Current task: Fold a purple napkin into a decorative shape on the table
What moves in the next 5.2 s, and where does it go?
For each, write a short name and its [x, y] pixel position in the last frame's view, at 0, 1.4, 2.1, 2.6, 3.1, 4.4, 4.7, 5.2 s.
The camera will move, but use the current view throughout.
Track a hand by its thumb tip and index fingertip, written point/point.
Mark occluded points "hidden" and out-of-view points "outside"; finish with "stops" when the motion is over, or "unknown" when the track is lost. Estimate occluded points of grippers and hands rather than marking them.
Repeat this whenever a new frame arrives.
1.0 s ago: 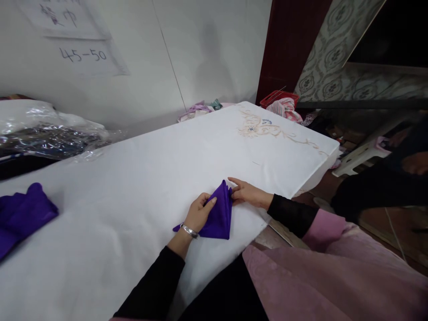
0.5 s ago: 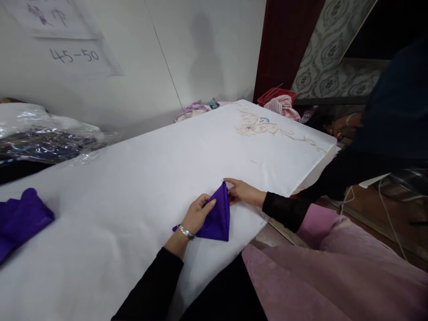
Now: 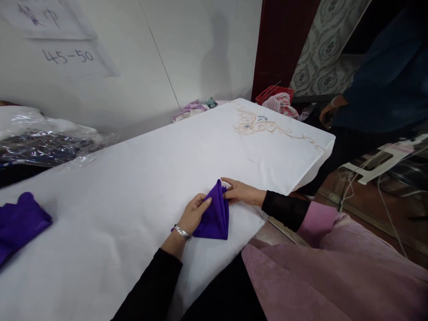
left hand: [213, 199]/[209, 204] [208, 196]/[204, 202] [219, 203]/[218, 205] [218, 204]/[218, 205] [197, 221]/[195, 221] [241, 244]/[230, 209] [211, 244]/[203, 219] [183, 232]/[181, 235]
right hand: [223, 197]/[220, 179] [224, 197]/[221, 180] [227, 196]/[222, 181] [222, 190]/[221, 181] [224, 192]/[222, 180] [216, 241]/[205, 210] [219, 237]/[210, 208] [220, 232]/[210, 207]

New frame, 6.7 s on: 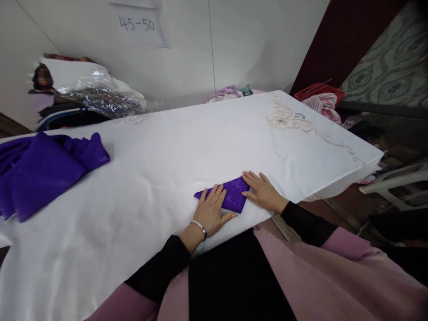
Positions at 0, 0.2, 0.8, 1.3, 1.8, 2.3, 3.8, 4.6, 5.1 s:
left hand: [235, 213]/[227, 190] [231, 198]/[227, 191] [229, 201]/[233, 190] [227, 205]/[231, 189] [228, 202]/[233, 191] [228, 201]/[232, 189] [227, 202]/[235, 193] [228, 195]/[232, 190] [229, 192]/[226, 188]
right hand: [243, 193]/[241, 176] [243, 186]/[240, 178] [247, 186]/[245, 173] [207, 207]/[207, 182] [238, 192]/[241, 172] [258, 178]/[254, 175] [256, 171]/[248, 168] [243, 199]/[242, 180] [246, 196]/[241, 181]

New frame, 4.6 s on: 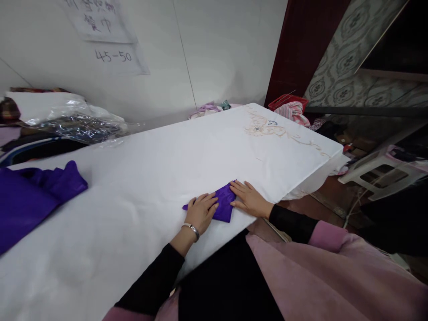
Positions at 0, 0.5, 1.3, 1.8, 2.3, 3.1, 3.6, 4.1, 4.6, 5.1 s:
purple napkin: [221, 202] [221, 205] [221, 194] [223, 199] [222, 191] [267, 139] [278, 127] [277, 129] stops
left hand: [216, 204]/[220, 199] [218, 202]/[214, 198] [221, 189]/[218, 188] [220, 181]/[218, 182] [216, 174]/[213, 173] [220, 178]/[218, 173] [220, 180]/[221, 179] stops
right hand: [231, 205]/[228, 188] [233, 202]/[228, 189] [229, 194]/[223, 189] [228, 194]/[224, 187] [226, 189]/[225, 179] [269, 144]/[269, 137] [280, 132]/[279, 128] unknown

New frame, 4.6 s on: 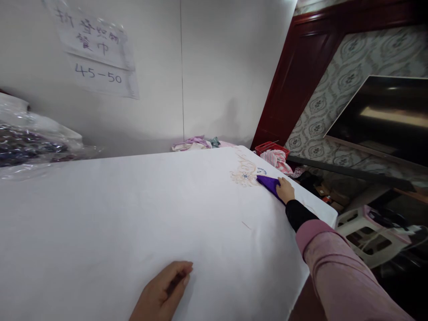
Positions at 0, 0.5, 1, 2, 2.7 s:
purple napkin: [271, 185] [269, 184] [272, 184] [277, 186] [281, 192]
right hand: [277, 186]/[277, 178] [273, 193]/[268, 181] [276, 192]/[269, 180] [261, 185]/[263, 178] [261, 221]/[260, 210]

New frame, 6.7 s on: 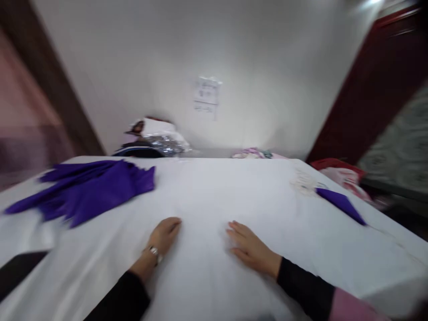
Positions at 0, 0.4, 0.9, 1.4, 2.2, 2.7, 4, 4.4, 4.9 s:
purple napkin: [100, 192] [100, 192] [99, 188] [102, 190] [216, 238] [225, 222] [229, 239] [231, 239] [215, 232]
left hand: [178, 225]/[180, 223] [136, 206]/[141, 203] [104, 201]/[84, 197] [145, 193]/[147, 191] [245, 305]/[243, 297] [198, 256]/[202, 256] [205, 241]/[201, 230] [210, 229]/[209, 226] [185, 206]/[187, 205]
right hand: [232, 252]/[226, 233] [231, 258]/[223, 242] unknown

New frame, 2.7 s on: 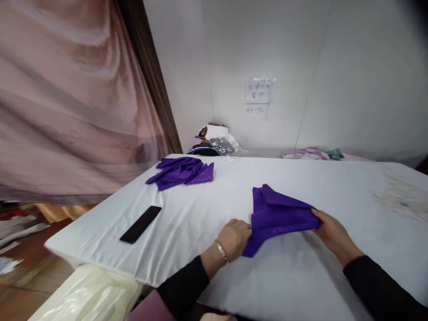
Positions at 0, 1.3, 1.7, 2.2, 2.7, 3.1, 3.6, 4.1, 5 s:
purple napkin: [276, 216] [278, 234] [280, 236] [265, 221] [261, 239] [267, 203] [276, 189] [269, 222] [267, 221]
left hand: [248, 240]/[250, 241] [254, 230]/[249, 219] [258, 221]/[256, 218] [237, 195]/[238, 194] [221, 209]/[217, 207] [225, 170]/[228, 164] [226, 187]/[229, 188] [248, 238]/[255, 238] [245, 265]/[250, 263]
right hand: [308, 209]/[307, 213] [323, 215]/[320, 203] [316, 213]/[310, 203] [311, 242]/[309, 242] [308, 297]/[311, 299] [309, 201]/[315, 205] [323, 213]/[318, 209] [285, 257]/[278, 246] [264, 275]/[257, 265]

